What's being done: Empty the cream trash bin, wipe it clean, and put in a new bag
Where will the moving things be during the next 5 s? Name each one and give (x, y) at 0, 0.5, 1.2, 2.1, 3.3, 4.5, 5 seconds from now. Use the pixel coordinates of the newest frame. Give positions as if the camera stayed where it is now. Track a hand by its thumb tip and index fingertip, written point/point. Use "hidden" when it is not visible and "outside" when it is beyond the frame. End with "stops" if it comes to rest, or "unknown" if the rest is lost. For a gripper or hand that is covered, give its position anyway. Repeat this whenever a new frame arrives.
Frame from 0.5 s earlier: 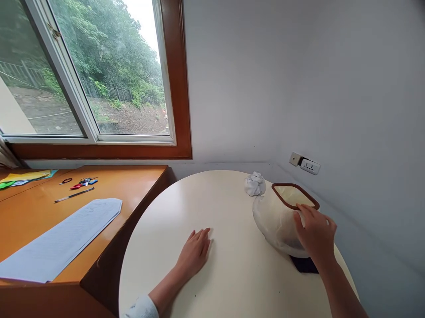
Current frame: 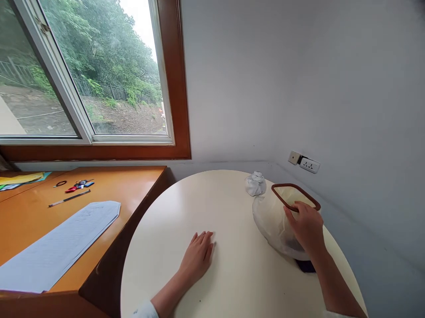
cream trash bin lined with a translucent bag: (284, 223) (280, 225) (265, 238) (245, 235) (255, 226) (253, 237) (250, 231)
brown bin rim ring: (296, 197) (291, 199) (274, 207) (249, 215) (244, 208) (180, 222) (181, 223)
left hand: (211, 245)/(215, 234) (212, 244)/(215, 235) (213, 244)/(215, 234) (253, 246)/(222, 216) (247, 242)/(222, 209) (170, 232)/(168, 227) (172, 233)/(162, 225)
right hand: (287, 208)/(291, 208) (285, 210)/(285, 212) (271, 221)/(276, 225) (248, 233)/(255, 242) (246, 233)/(249, 240) (249, 238)/(249, 224) (252, 238)/(252, 223)

